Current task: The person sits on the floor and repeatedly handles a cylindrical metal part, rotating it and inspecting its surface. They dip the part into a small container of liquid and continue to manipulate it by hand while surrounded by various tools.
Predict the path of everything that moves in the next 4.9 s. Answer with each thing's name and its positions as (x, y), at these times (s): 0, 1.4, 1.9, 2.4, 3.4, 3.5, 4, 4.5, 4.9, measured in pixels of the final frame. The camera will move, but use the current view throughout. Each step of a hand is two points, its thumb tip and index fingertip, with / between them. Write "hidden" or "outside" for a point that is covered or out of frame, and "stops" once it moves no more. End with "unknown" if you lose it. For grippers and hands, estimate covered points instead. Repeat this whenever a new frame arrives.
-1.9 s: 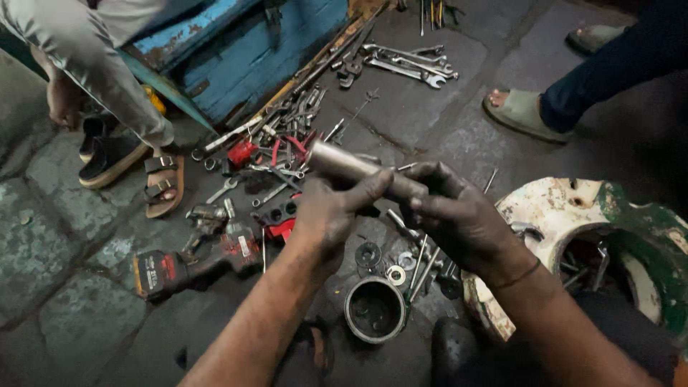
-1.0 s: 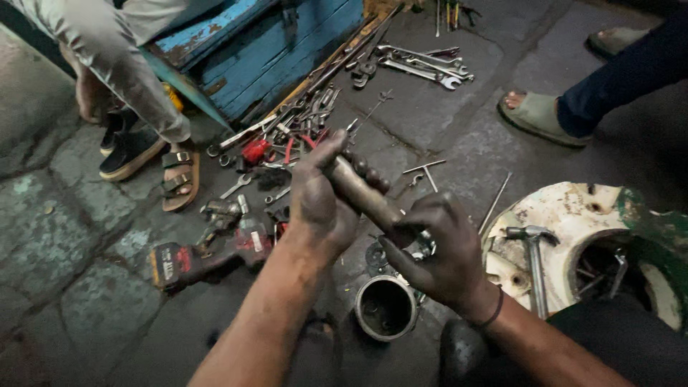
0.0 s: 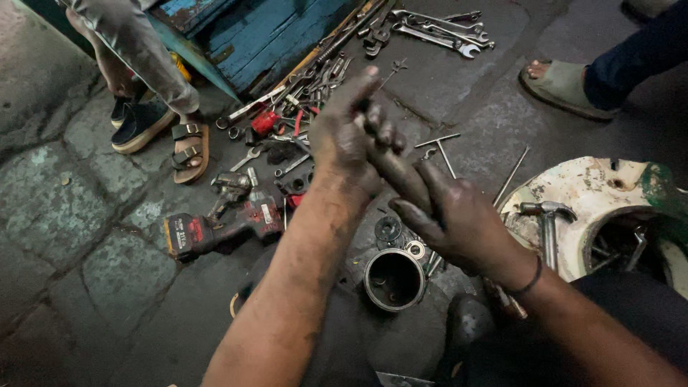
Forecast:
cylindrical steel pin: (398, 174) (358, 131) (355, 131) (362, 133) (367, 134) (368, 130) (371, 129) (368, 125) (366, 125)
left hand: (368, 73)/(368, 92) (382, 146)/(375, 155) (379, 145)/(373, 161) (386, 143)/(378, 148) (395, 141)/(386, 153) (396, 142)/(389, 153) (397, 148)/(388, 163) (394, 134)/(387, 153) (388, 137)/(384, 151)
right hand: (394, 207)/(408, 172) outside outside outside outside outside (684, 87)/outside (566, 112)/outside (570, 158)/(605, 41)

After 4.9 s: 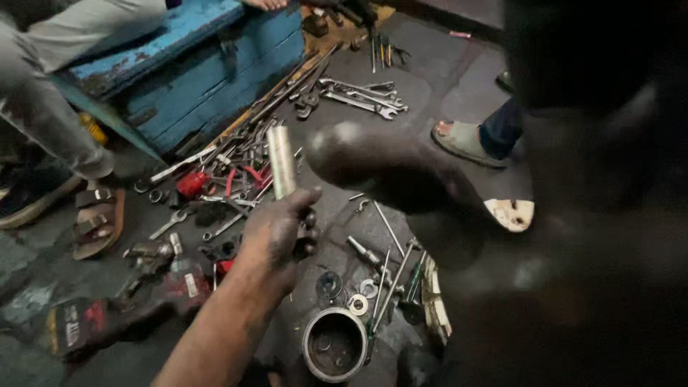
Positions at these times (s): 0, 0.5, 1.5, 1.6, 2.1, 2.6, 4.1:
cylindrical steel pin: (286, 183) (287, 179) (328, 176) (327, 175) (317, 171) (308, 174) (341, 187)
left hand: (309, 193)/(307, 207) (307, 198)/(309, 210) (341, 195)/(327, 173) (340, 194)/(322, 177) (328, 192)/(311, 174) (319, 197)/(302, 176) (316, 162)/(319, 171)
right hand: (455, 210)/(464, 107) (430, 266)/(444, 132) (403, 178)/(410, 118) (421, 186)/(424, 117) (446, 177)/(436, 121) (434, 202)/(412, 154) (361, 200)/(343, 186)

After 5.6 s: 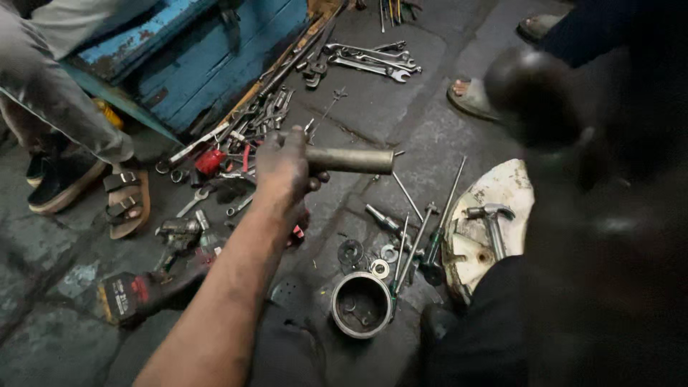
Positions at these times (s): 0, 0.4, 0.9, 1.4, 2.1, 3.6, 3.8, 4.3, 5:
cylindrical steel pin: (338, 160) (333, 160) (329, 162) (327, 149) (362, 142) (375, 141) (388, 141) (419, 147) (411, 143)
left hand: (300, 128)/(301, 138) (295, 128)/(299, 140) (291, 128)/(294, 138) (285, 114)/(289, 131) (348, 109)/(340, 131) (353, 135)/(332, 120) (368, 138)/(346, 120) (400, 139)/(383, 122) (370, 136)/(366, 131)
right hand: (493, 262)/(628, 104) (537, 258)/outside (558, 261)/outside (383, 137)/(384, 110) (389, 148)/(373, 151) (408, 147)/(395, 138) (423, 147)/(411, 140) (451, 150)/(439, 144) (450, 128)/(424, 140)

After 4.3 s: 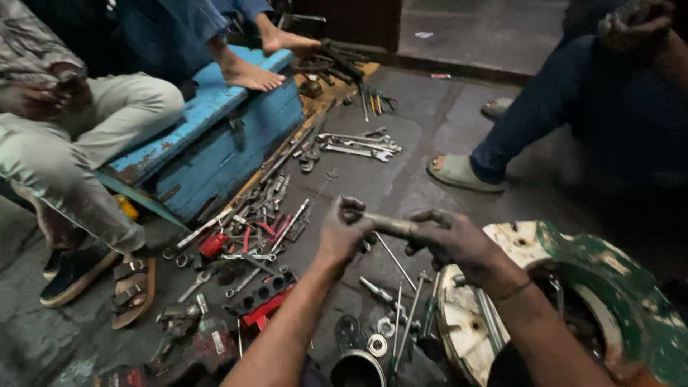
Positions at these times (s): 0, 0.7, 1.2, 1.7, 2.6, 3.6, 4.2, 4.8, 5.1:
left hand: (376, 220)/(361, 206) (346, 223)/(344, 217) (351, 218)/(352, 203) (342, 207)/(339, 203) (354, 215)/(355, 211) (366, 242)/(368, 220) (359, 234)/(361, 221) (355, 231)/(360, 224) (355, 229)/(359, 222)
right hand: (417, 229)/(409, 223) (410, 213)/(392, 223) (414, 214)/(398, 223) (408, 219)/(395, 209) (411, 221)/(401, 210) (425, 215)/(415, 212) (417, 222)/(407, 217) (409, 230)/(402, 225) (407, 232)/(401, 226)

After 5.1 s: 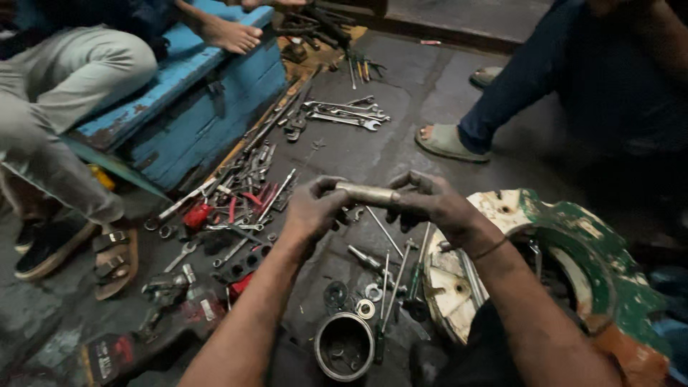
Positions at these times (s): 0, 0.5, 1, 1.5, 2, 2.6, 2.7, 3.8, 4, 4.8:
cylindrical steel pin: (374, 196) (373, 195) (379, 188) (371, 189) (369, 200) (371, 202) (365, 204) (337, 202) (344, 198) (373, 175)
left hand: (344, 195)/(348, 188) (349, 191)/(350, 187) (326, 182)/(346, 180) (332, 182)/(333, 166) (330, 198)/(338, 182) (338, 192)/(344, 195) (333, 197)/(340, 199) (316, 212)/(318, 207) (316, 205)/(322, 206) (322, 179)/(332, 165)
right hand: (397, 196)/(390, 191) (392, 196)/(387, 191) (395, 180)/(384, 188) (389, 174)/(373, 191) (385, 190)/(374, 202) (398, 182)/(384, 186) (395, 186)/(383, 189) (341, 193)/(345, 188) (347, 191)/(349, 185) (404, 161)/(381, 175)

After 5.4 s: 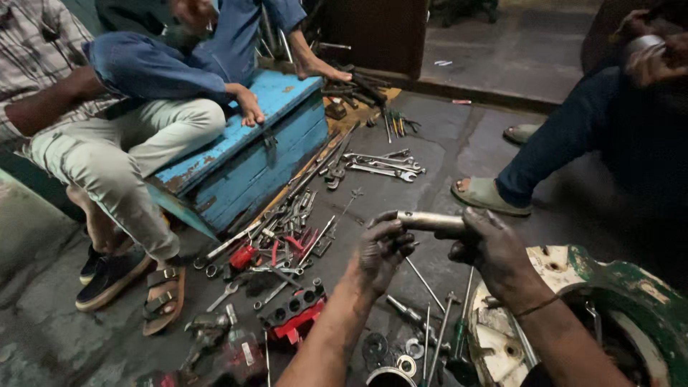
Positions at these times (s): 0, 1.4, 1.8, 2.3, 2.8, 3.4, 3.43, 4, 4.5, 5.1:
cylindrical steel pin: (439, 223) (414, 269) (415, 370) outside outside outside outside outside (397, 265) (411, 252)
left hand: (396, 224)/(396, 215) (384, 239)/(391, 239) (379, 357)/(390, 357) (388, 375)/(396, 371) (391, 375)/(401, 376) (394, 375)/(403, 376) (394, 375)/(403, 375) (393, 378)/(401, 380) (374, 263)/(374, 260) (384, 237)/(391, 249)
right hand: (470, 210)/(459, 216) (415, 296)/(411, 273) outside/(423, 352) outside/(425, 377) outside/(424, 384) outside/(426, 383) outside/(426, 383) outside/(409, 374) (403, 298)/(409, 275) (404, 273)/(402, 245)

